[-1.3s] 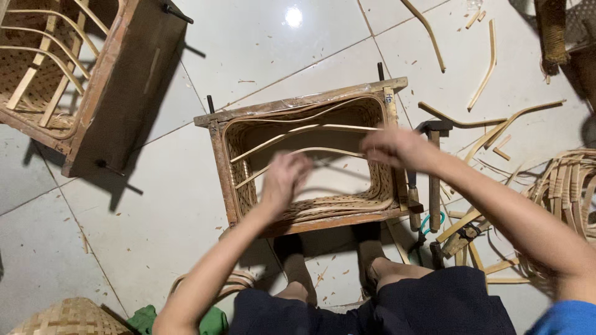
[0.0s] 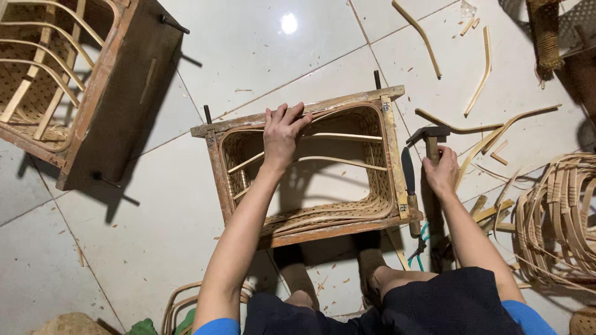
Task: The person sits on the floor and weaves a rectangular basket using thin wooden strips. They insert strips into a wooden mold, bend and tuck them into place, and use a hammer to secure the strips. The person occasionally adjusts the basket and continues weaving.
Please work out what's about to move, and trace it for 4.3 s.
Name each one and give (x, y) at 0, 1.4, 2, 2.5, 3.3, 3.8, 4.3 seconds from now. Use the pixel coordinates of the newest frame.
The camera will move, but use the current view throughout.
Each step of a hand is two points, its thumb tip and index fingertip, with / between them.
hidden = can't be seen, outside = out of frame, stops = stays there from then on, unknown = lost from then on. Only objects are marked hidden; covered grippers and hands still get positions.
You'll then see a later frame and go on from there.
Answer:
claw hammer with wooden handle: (434, 169) (421, 142) (419, 136) (291, 109) (277, 106) (440, 133) (409, 168)
left hand: (298, 124)/(310, 116) (301, 120)/(310, 110) (305, 114)/(315, 105) (313, 110)/(302, 92) (310, 106)/(300, 90) (341, 208)/(331, 179) (334, 245)/(331, 216)
right hand: (419, 151)/(438, 138) (407, 135)/(408, 120) (403, 124)/(401, 110) (269, 106)/(241, 90) (259, 107)/(224, 106) (428, 110)/(432, 106) (403, 143)/(410, 131)

